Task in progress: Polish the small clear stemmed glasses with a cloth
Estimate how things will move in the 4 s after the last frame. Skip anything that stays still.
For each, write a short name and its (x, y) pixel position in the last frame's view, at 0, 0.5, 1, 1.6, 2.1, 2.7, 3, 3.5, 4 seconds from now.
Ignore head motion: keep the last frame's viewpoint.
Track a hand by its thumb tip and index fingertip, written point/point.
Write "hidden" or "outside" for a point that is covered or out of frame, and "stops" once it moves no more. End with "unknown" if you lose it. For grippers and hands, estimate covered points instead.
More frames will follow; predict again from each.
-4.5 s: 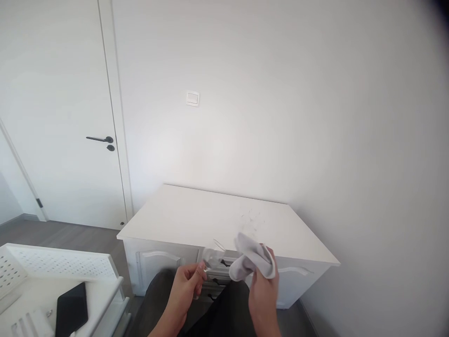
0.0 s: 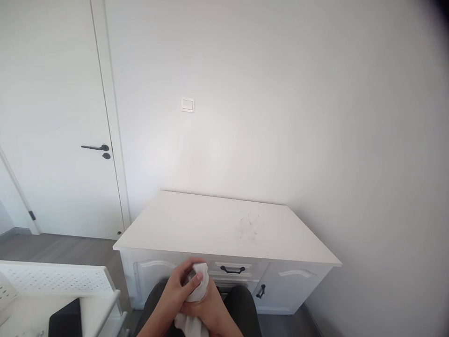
light grey cloth: (196, 292) hidden hidden (202, 289) (206, 307) (210, 300) (207, 311) (202, 292) (203, 309)
small clear stemmed glass: hidden hidden (194, 278) (192, 274) (196, 283) (204, 276) (204, 281) (196, 287) (195, 285)
left hand: (200, 270)/(203, 263) (209, 293)/(213, 282) (199, 271)/(200, 263) (201, 265)/(201, 265) (213, 276)/(211, 281) (217, 268)/(215, 273) (219, 272)/(217, 277) (204, 278)/(204, 275) (210, 275)/(209, 278)

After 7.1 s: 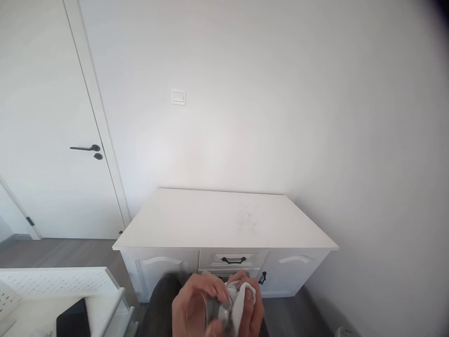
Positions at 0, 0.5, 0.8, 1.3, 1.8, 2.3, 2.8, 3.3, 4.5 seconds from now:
light grey cloth: hidden hidden hidden outside (259, 270) (250, 258) (256, 256) (264, 262) (275, 248)
small clear stemmed glass: (210, 314) (212, 316) (210, 335) (210, 294) (269, 245) (258, 233) (260, 231) stops
left hand: (210, 305)/(211, 292) (221, 326)/(221, 307) outside (224, 291)/(224, 284) (224, 287)/(223, 291) (215, 296)/(214, 311) (209, 289)/(208, 303) (189, 260)/(189, 267) (185, 228)/(181, 224)

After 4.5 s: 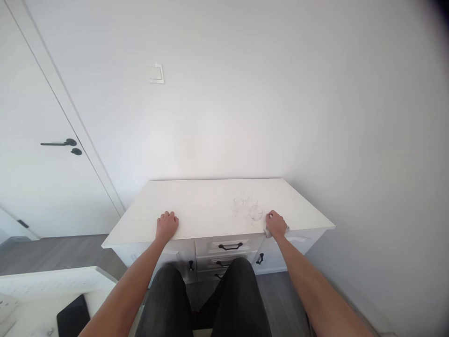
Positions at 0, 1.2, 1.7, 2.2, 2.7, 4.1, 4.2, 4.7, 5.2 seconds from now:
light grey cloth: (271, 231) (271, 232) (271, 232) (271, 232) (273, 231) (263, 222) (261, 222) (233, 224) (205, 215)
small clear stemmed glass: (255, 213) (255, 213) (255, 213) (255, 213) (255, 213) (247, 212) (245, 213) (216, 208) (187, 203)
small clear stemmed glass: (238, 206) (238, 206) (238, 206) (238, 206) (238, 206) (229, 203) (222, 204) (183, 204) (169, 204)
left hand: (178, 220)/(174, 216) (178, 220)/(174, 216) (178, 220)/(174, 216) (178, 220)/(174, 216) (179, 220)/(175, 216) (228, 219)/(228, 212) (221, 217)/(223, 212) (185, 217)/(187, 207) (168, 217)/(172, 205)
right hand: (267, 217)/(270, 217) (266, 217)/(269, 217) (266, 217)/(269, 217) (267, 217)/(270, 217) (261, 216)/(263, 212) (245, 226)/(240, 215) (242, 226)/(236, 216) (211, 222)/(210, 212) (183, 215)/(184, 206)

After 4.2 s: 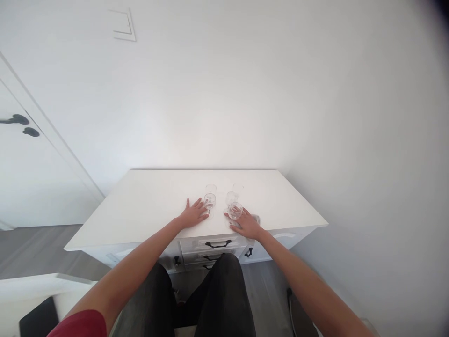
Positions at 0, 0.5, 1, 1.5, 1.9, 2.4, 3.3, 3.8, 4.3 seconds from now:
light grey cloth: (251, 222) (221, 224) (190, 212) (187, 213) (219, 224) (236, 225) (193, 221) (207, 228) (249, 224)
small clear stemmed glass: (235, 212) (203, 206) (171, 199) (167, 198) stops
small clear stemmed glass: (210, 199) (164, 200) (146, 201) stops
small clear stemmed glass: (234, 195) (234, 195) (234, 195) (234, 195) (234, 195) (236, 199) (178, 191) (176, 197) (176, 197)
left hand: (208, 215)/(211, 208) (166, 215)/(170, 203) (146, 215)/(153, 201) (146, 212)/(152, 201) (141, 212)/(144, 204) (135, 219)/(133, 211) stops
right hand: (230, 226)/(225, 214) (196, 221)/(195, 209) (164, 213)/(167, 201) (163, 211)/(166, 199) (202, 213)/(204, 209) (222, 210)/(227, 202) (175, 213)/(178, 202) (190, 217)/(188, 206) (239, 210)/(239, 204)

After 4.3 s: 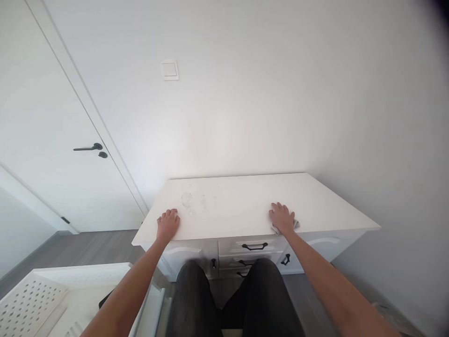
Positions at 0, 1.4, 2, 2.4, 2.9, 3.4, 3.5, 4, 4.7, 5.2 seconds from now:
small clear stemmed glass: (216, 199) (216, 199) (216, 199) (216, 199) (216, 199) (221, 193) (222, 193) (223, 196) (223, 196) (225, 201)
right hand: (274, 210)/(272, 205) (269, 211)/(273, 205) (270, 210)/(273, 205) (270, 211)/(273, 205) (270, 210)/(274, 205) (274, 210)/(274, 205) (274, 210)/(274, 205) (275, 210)/(274, 205) (272, 207)/(273, 207) (283, 221)/(281, 219)

